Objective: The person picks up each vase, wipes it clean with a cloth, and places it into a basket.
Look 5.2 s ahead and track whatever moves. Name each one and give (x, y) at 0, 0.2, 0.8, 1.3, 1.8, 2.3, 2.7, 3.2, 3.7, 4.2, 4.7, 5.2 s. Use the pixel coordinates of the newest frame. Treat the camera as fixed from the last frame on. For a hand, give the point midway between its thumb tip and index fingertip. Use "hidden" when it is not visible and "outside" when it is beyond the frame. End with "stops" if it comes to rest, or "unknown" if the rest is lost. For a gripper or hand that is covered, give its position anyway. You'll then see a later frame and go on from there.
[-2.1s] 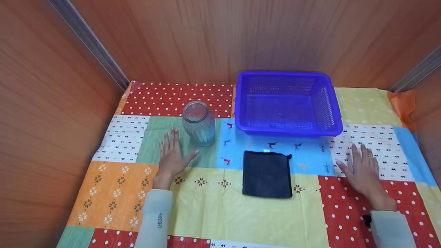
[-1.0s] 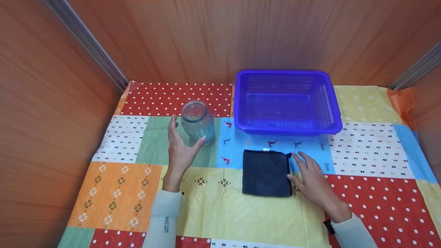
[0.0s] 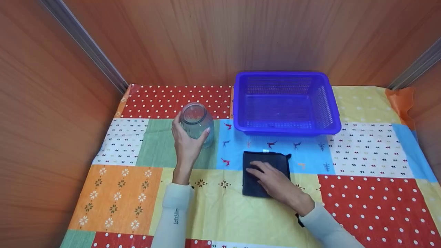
clear ribbed glass vase: (197, 125) (197, 126) (197, 126) (198, 125) (198, 125) (198, 126) (205, 132) (216, 139) (226, 146) (237, 153) (243, 157) (245, 157)
dark gray cloth: (266, 174) (266, 174) (266, 174) (267, 174) (262, 176) (256, 175) (255, 173) (256, 168) (255, 164) (258, 161) (265, 164) (263, 164)
left hand: (191, 121) (191, 121) (191, 121) (191, 121) (192, 121) (193, 122) (200, 130) (211, 139) (222, 147) (233, 155) (240, 158) (242, 158)
right hand: (248, 175) (244, 177) (240, 182) (242, 181) (249, 177) (257, 167) (260, 161) (263, 155) (266, 150) (265, 145) (269, 146) (264, 156)

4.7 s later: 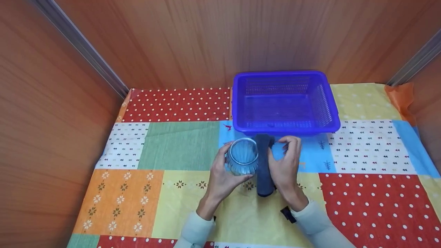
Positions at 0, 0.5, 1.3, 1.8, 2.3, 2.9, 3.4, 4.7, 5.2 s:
dark gray cloth: (265, 164) (263, 164) (267, 164) (268, 164) (268, 165) (268, 165) (269, 165) (269, 171) (267, 178)
right hand: (269, 145) (263, 156) (267, 159) (267, 160) (267, 160) (268, 161) (269, 161) (270, 165) (268, 168)

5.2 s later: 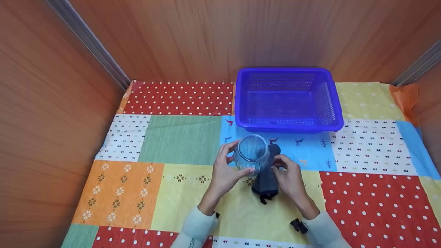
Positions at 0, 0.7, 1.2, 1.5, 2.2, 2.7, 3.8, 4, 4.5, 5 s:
dark gray cloth: (267, 174) (265, 177) (269, 169) (271, 166) (270, 163) (271, 163) (265, 179) (264, 180) (264, 178) (270, 167)
right hand: (268, 164) (266, 166) (270, 161) (271, 158) (269, 154) (270, 154) (265, 165) (265, 165) (266, 163) (272, 156)

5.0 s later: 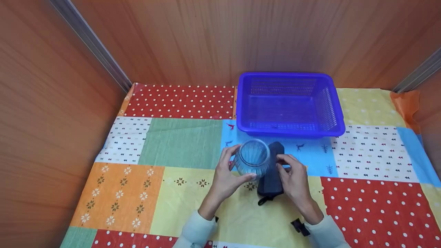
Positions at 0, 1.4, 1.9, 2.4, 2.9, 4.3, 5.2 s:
clear ribbed glass vase: (254, 159) (253, 159) (253, 159) (253, 159) (259, 153) (262, 151) (263, 151)
dark gray cloth: (271, 172) (272, 170) (269, 179) (267, 182) (274, 170) (281, 160) (273, 177)
left hand: (247, 159) (247, 159) (246, 160) (245, 160) (251, 154) (255, 151) (255, 151)
right hand: (273, 161) (272, 160) (269, 165) (267, 167) (276, 159) (281, 153) (273, 165)

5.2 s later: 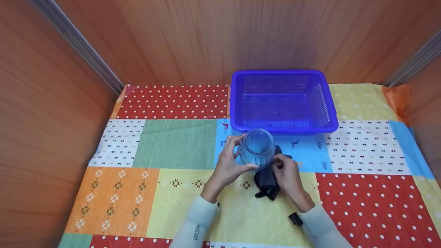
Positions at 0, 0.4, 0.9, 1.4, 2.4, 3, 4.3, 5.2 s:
dark gray cloth: (268, 175) (269, 176) (272, 166) (276, 157) (274, 162) (268, 176) (275, 160) (276, 158)
right hand: (269, 163) (268, 164) (275, 159) (276, 150) (276, 153) (269, 161) (277, 153) (276, 150)

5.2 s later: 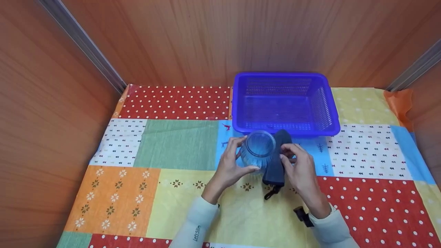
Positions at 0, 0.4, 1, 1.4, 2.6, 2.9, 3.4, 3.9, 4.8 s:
dark gray cloth: (277, 160) (274, 169) (270, 178) (270, 177) (275, 160) stops
right hand: (277, 153) (276, 158) (269, 166) (269, 165) (276, 151) (276, 151) (276, 155) stops

